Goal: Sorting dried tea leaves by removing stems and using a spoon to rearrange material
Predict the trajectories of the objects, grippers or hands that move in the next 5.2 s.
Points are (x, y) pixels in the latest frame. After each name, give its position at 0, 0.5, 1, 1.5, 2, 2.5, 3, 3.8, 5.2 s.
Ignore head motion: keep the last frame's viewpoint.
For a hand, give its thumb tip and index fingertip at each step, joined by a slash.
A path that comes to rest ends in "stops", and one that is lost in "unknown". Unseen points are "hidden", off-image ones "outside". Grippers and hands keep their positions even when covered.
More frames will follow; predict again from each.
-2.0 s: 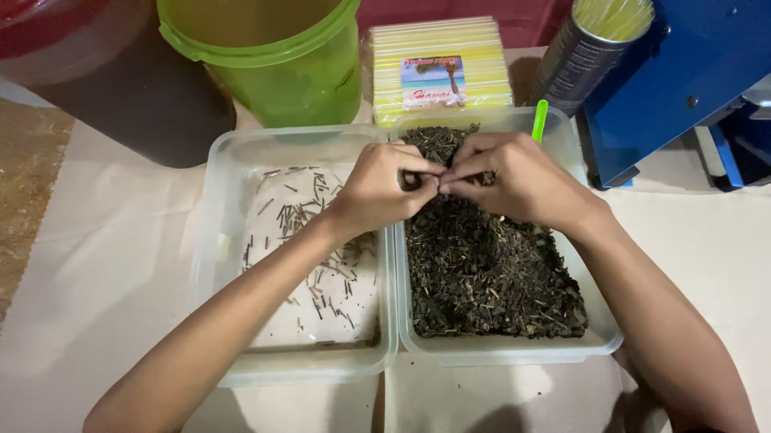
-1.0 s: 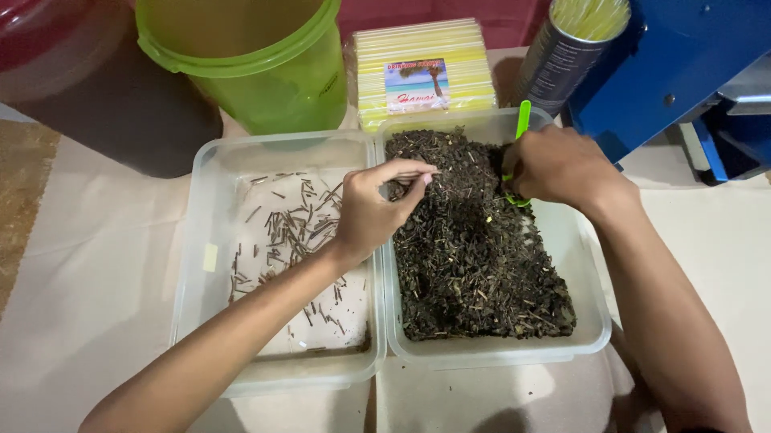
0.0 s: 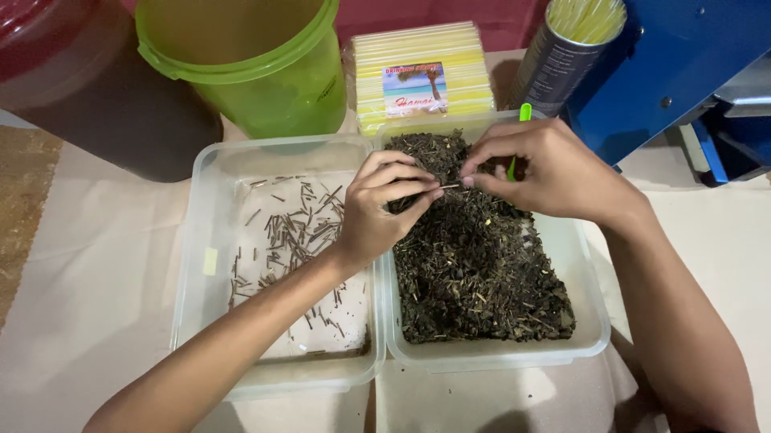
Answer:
thin dried tea stem: (449, 186) (445, 186) (442, 186) (441, 185) (435, 184) (434, 187) (432, 184) (431, 176) (340, 203)
left hand: (441, 192)/(438, 185) (440, 194)/(437, 184) (437, 190)/(435, 186) (437, 190)/(436, 186) (430, 186)/(427, 185) (433, 190)/(427, 188) (431, 191)/(426, 187) (428, 182)/(423, 175) (328, 203)/(338, 190)
right hand: (470, 186)/(459, 178) (461, 187)/(453, 180) (462, 183)/(456, 187) (462, 183)/(461, 192) (449, 188)/(440, 188) (444, 191)/(448, 199) (451, 188)/(454, 200) (444, 177)/(439, 176) (355, 216)/(346, 208)

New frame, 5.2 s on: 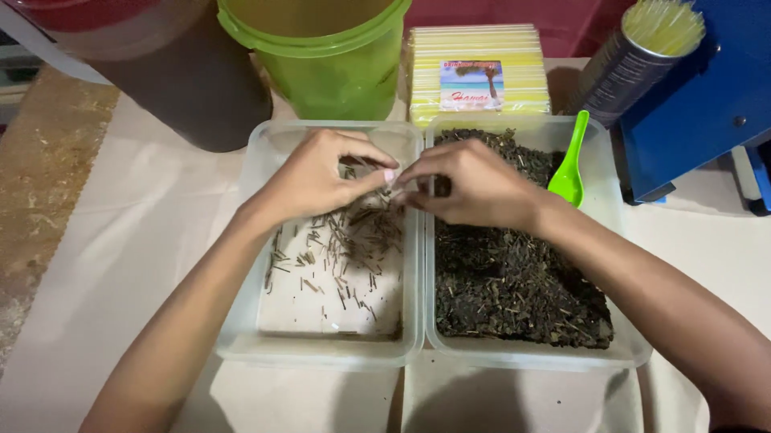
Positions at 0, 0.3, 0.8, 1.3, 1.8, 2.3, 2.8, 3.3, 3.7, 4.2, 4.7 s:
green plastic spoon: (570, 168) (570, 168) (570, 166) (572, 140) (579, 141) (569, 173) (563, 188) (545, 197) (571, 172) (547, 158) (544, 267)
left hand: (386, 181)/(395, 170) (440, 188)/(443, 175) (512, 159)/(511, 158) (486, 123)/(449, 159) (485, 131)/(449, 167) (485, 131)/(453, 168) (484, 134)/(461, 169) (481, 136)/(460, 172) (486, 133)/(449, 169) (484, 132)/(460, 168) (485, 132)/(458, 168)
right hand: (407, 198)/(397, 189) (516, 123)/(545, 140) (548, 157)/(567, 153) (560, 126)/(569, 117) (570, 127)/(592, 124) (555, 165)/(564, 176) (561, 197)/(560, 197) (515, 190)/(531, 212) (540, 191)/(526, 200) (558, 163)/(572, 174) (549, 280)/(534, 278)

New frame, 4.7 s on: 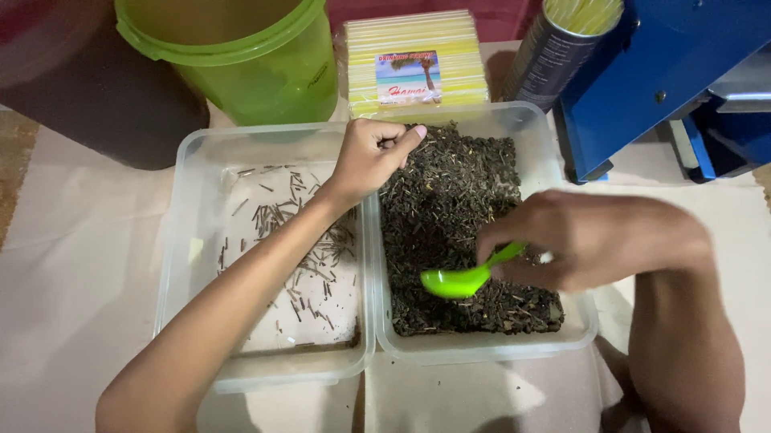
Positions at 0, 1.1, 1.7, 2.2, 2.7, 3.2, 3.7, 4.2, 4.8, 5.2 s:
green plastic spoon: (470, 275) (443, 265) (466, 231) (436, 330) (426, 296) (423, 259) (439, 225) (509, 224) (537, 214) (517, 202)
left hand: (426, 130)/(403, 169) (428, 130)/(409, 171) (426, 131)/(405, 171) (428, 130)/(405, 171) (428, 129)/(408, 170) (420, 115)/(407, 157) (413, 114)/(404, 159) (417, 120)/(401, 163) stops
right hand: (494, 279)/(482, 277) (480, 280)/(464, 262) (536, 251)/(512, 240) (484, 326)/(477, 331) (474, 304)/(451, 298) (477, 270)/(437, 245) (476, 235)/(455, 219) (528, 224)/(552, 238) (566, 222)/(576, 206) (563, 211)/(548, 201)

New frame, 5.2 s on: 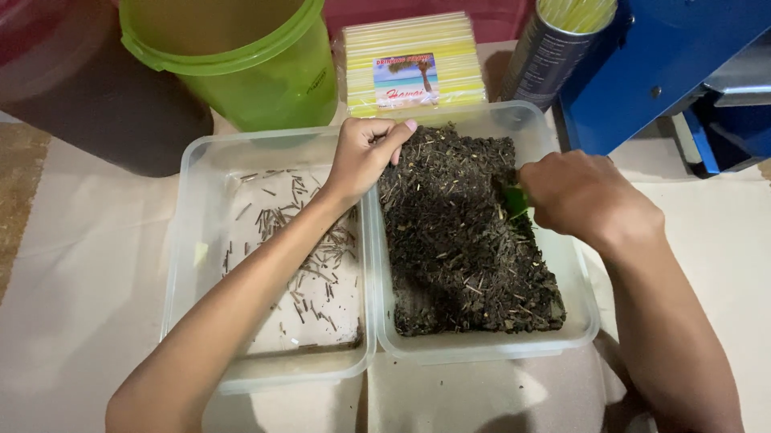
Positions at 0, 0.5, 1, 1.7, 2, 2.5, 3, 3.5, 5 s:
green plastic spoon: (516, 201) (503, 209) (497, 218) (488, 225) (482, 222) (472, 203) (475, 181) (458, 144) (507, 138)
right hand: (561, 210)/(547, 200) (503, 226)/(510, 224) (512, 237)/(497, 223) (511, 233)/(503, 223) (505, 227)/(496, 218) (507, 216)/(499, 204) (510, 197)/(511, 186) (511, 159)/(524, 158) (513, 152)/(521, 148)

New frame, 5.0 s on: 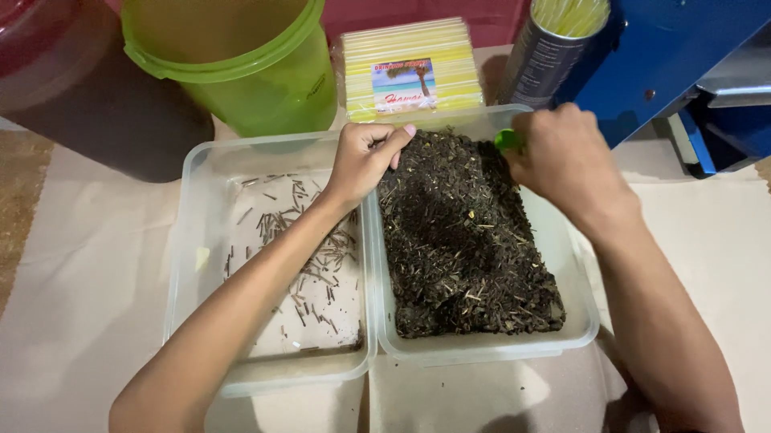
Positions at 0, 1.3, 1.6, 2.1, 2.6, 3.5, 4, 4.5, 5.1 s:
green plastic spoon: (507, 141) (484, 159) (467, 154) (473, 171) (503, 138) (467, 150) (450, 152) (454, 161) (485, 154)
right hand: (513, 155)/(521, 150) (498, 171)/(486, 161) (498, 167)/(484, 167) (517, 181)/(504, 163) (535, 154)/(542, 148) (496, 158)/(499, 157) (500, 180)/(465, 137) (494, 164)/(478, 162) (509, 150)/(503, 140)

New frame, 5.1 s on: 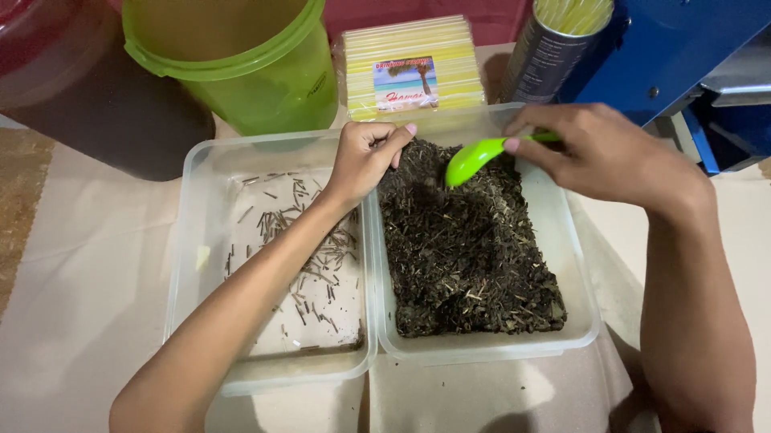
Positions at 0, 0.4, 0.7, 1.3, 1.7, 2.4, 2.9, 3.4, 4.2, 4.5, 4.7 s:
green plastic spoon: (485, 153) (545, 218) (497, 212) (508, 193) (497, 214) (434, 167) (502, 160) (509, 189) (560, 136) stops
left hand: (414, 126)/(396, 168) (415, 127)/(399, 168) (415, 127)/(399, 169) (416, 128)/(399, 169) (415, 128)/(400, 169) (415, 128)/(400, 169) (414, 128)/(397, 169) (415, 129)/(398, 169) (419, 128)/(404, 168) (418, 127)/(404, 167) (426, 142)/(420, 149)
right hand: (510, 148)/(504, 138) (546, 203)/(562, 191) (502, 210)/(499, 201) (524, 175)/(547, 175) (504, 200)/(528, 203) (456, 166)/(477, 166) (513, 143)/(545, 161) (516, 173)/(524, 167) (474, 179)/(468, 171) (467, 182)/(460, 179) (462, 166)/(457, 160)

